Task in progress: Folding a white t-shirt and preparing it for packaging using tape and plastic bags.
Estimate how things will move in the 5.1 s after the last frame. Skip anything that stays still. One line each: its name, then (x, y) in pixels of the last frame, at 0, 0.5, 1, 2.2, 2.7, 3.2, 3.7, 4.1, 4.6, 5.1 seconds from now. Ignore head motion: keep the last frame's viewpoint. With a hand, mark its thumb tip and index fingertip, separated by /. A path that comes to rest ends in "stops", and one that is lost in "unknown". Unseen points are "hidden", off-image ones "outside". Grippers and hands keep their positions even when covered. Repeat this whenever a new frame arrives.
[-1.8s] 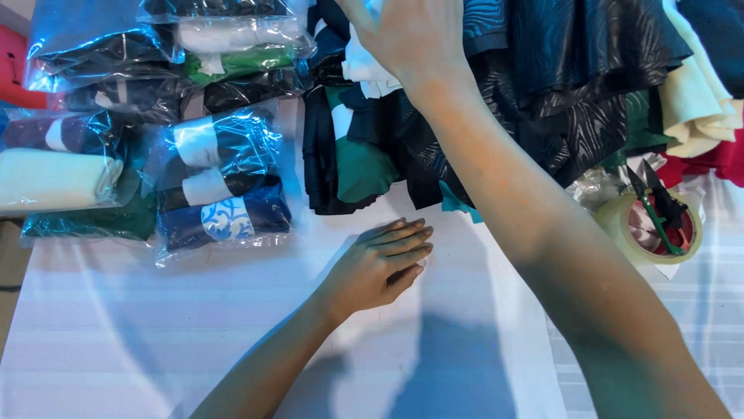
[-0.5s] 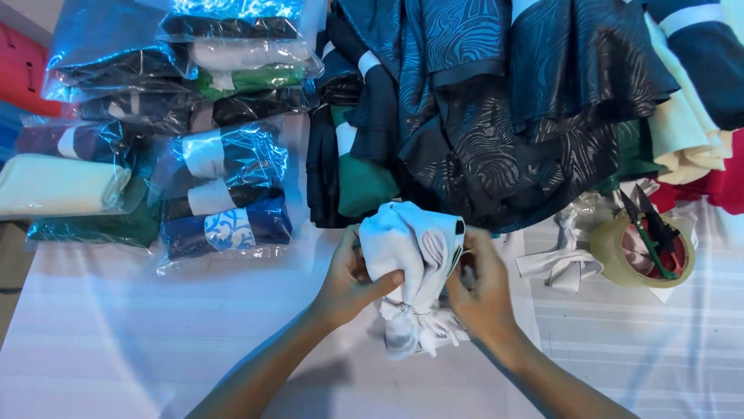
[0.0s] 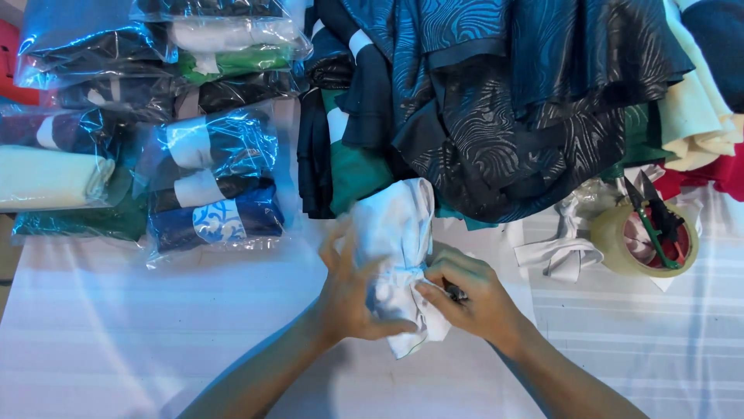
white t-shirt with black print: (398, 265) (405, 272) (404, 278) (406, 291) stops
white fabric tie strip: (405, 276) (418, 295) (424, 290) (411, 292) (409, 294) (413, 292) (416, 301) (414, 297) (418, 301) (406, 291)
left hand: (419, 330)/(392, 259) (422, 309)/(423, 282) (400, 279)/(408, 268) (409, 285)/(415, 288) (409, 283)/(408, 289) (413, 286)/(411, 291) (411, 290)/(409, 294) (417, 295)/(410, 295) (408, 292)/(406, 295) (414, 304)/(410, 290)
right hand: (418, 286)/(430, 290) (454, 285)/(447, 311) (459, 329)/(477, 296) (418, 286)/(415, 274) (423, 287)/(420, 300) (418, 277)/(416, 288) (429, 295)/(427, 301) (419, 289)/(420, 293) (433, 275)/(430, 284) (417, 298)/(404, 305)

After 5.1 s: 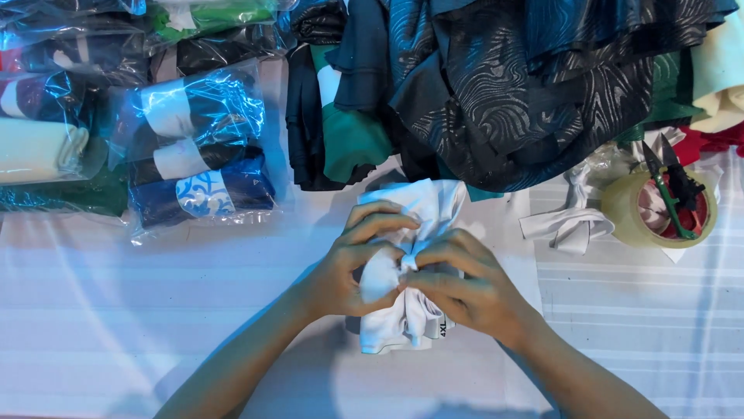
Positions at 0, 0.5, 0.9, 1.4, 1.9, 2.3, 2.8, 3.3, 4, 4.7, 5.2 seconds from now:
white t-shirt with black print: (409, 265) (409, 267) (405, 266) (428, 240) (424, 250) (426, 253) (426, 256) (404, 269) (406, 282) (389, 277) (350, 296)
white fabric tie strip: (406, 265) (415, 277) (402, 269) (500, 186) (545, 193) (702, 136) (597, 178) stops
left hand: (414, 279)/(410, 264) (409, 278)/(411, 276) (399, 276)/(388, 265) (349, 246)/(359, 252) (445, 316)/(431, 238) (438, 313)/(449, 258) (393, 236)/(386, 189) (281, 199)/(335, 190) (364, 241)/(376, 231) (276, 258)/(295, 231) (176, 299)/(185, 281)
right hand: (417, 272)/(403, 279) (440, 274)/(438, 268) (412, 278)/(412, 270) (534, 202)/(529, 195) (599, 217)/(599, 210) (725, 157)/(699, 129) (505, 225)/(523, 230) (428, 356)/(375, 303) (476, 214)/(472, 214) (448, 234)/(467, 193) (456, 238)/(468, 236)

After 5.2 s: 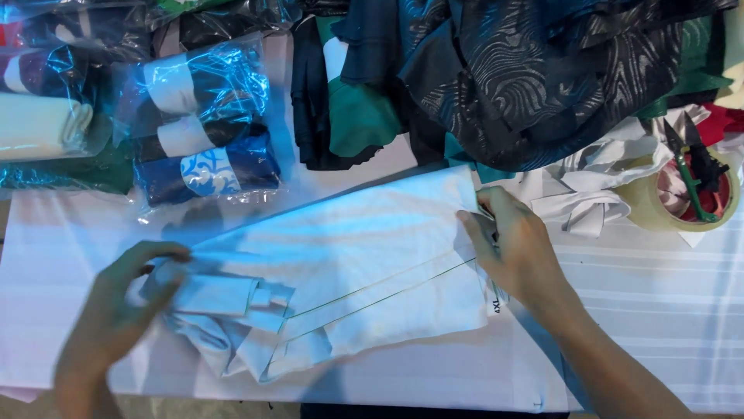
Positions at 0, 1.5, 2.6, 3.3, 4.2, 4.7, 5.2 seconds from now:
white t-shirt with black print: (355, 274) (434, 277) (439, 275) (437, 271) (439, 252) (440, 290) (437, 247)
left hand: (182, 273)/(191, 256) (321, 265)/(326, 211) (311, 300)/(315, 285) (292, 190)/(289, 171) (259, 165)/(255, 147) (265, 259)/(272, 249) (341, 369)/(323, 301)
right hand: (464, 217)/(477, 214) (471, 300)/(471, 229) (489, 248)/(480, 237) (519, 239)/(490, 210) (605, 177)/(596, 155) (606, 266)/(591, 262) (543, 353)/(542, 292)

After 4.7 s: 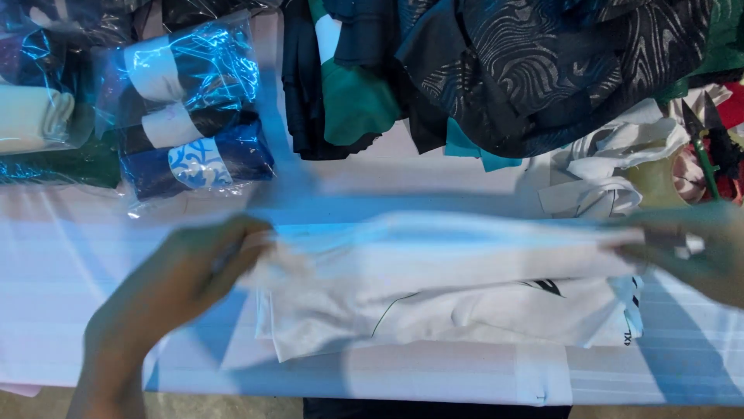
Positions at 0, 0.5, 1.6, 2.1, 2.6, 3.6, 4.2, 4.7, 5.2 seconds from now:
white t-shirt with black print: (448, 279) (444, 235) (443, 266) (448, 266) (449, 268) (449, 265) (442, 269) (436, 260) (429, 259)
left hand: (264, 251)/(272, 240) (347, 362)/(326, 292) (289, 367)/(300, 367) (295, 191)/(279, 165) (306, 242)/(294, 216) (324, 401)/(310, 395) (295, 153)/(297, 133) (305, 249)/(297, 234) (307, 264)/(309, 247)
right hand: (621, 252)/(604, 247) (553, 342)/(553, 279) (597, 331)/(579, 314) (608, 192)/(617, 165) (628, 202)/(639, 194) (550, 396)/(556, 394) (467, 175)/(478, 144) (477, 184)/(477, 175) (506, 217)/(501, 211)

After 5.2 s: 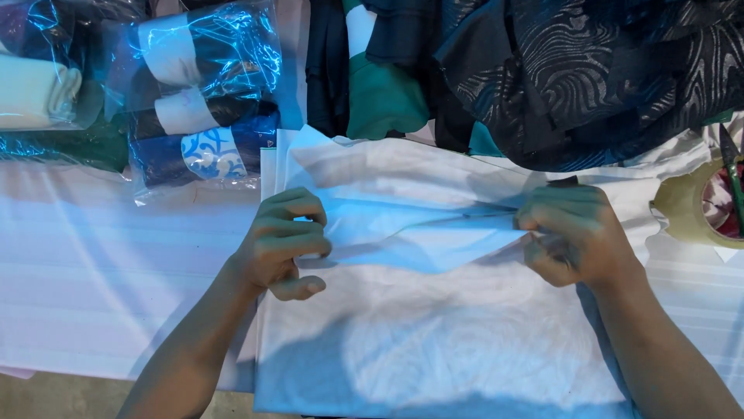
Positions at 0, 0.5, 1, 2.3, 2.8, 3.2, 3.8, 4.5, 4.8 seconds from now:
left hand: (323, 280)/(323, 257) (343, 216)/(330, 214) (326, 231)/(318, 221) (319, 243)/(286, 228) (311, 246)/(276, 235) (317, 240)/(280, 234) (312, 241)/(282, 231) (322, 222)/(284, 224) (319, 220)/(283, 225)
right hand: (527, 239)/(522, 233) (486, 249)/(488, 213) (488, 228)/(498, 226) (490, 252)/(492, 206) (525, 222)/(519, 208) (547, 202)/(549, 171) (562, 178)/(583, 174) (521, 236)/(538, 233) (531, 237)/(525, 189)

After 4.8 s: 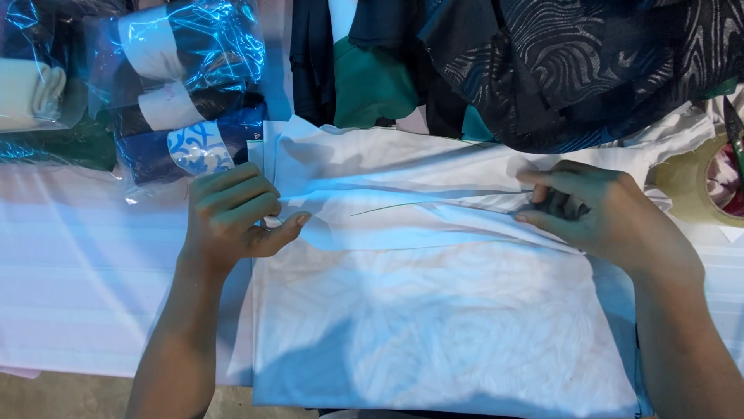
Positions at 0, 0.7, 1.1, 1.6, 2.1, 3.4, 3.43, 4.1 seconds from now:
left hand: (308, 213)/(273, 219) (276, 156)/(266, 166) (272, 149)/(263, 154) (287, 162)/(252, 141) (313, 173)/(262, 114) (276, 168)/(253, 148) (275, 169)/(251, 148) (261, 145)/(243, 113)
right hand: (528, 223)/(520, 174) (537, 220)/(541, 172) (561, 184)/(560, 158) (595, 151)/(610, 147) (576, 169)/(596, 159) (553, 199)/(565, 154) (554, 200)/(562, 157) (593, 178)/(596, 147)

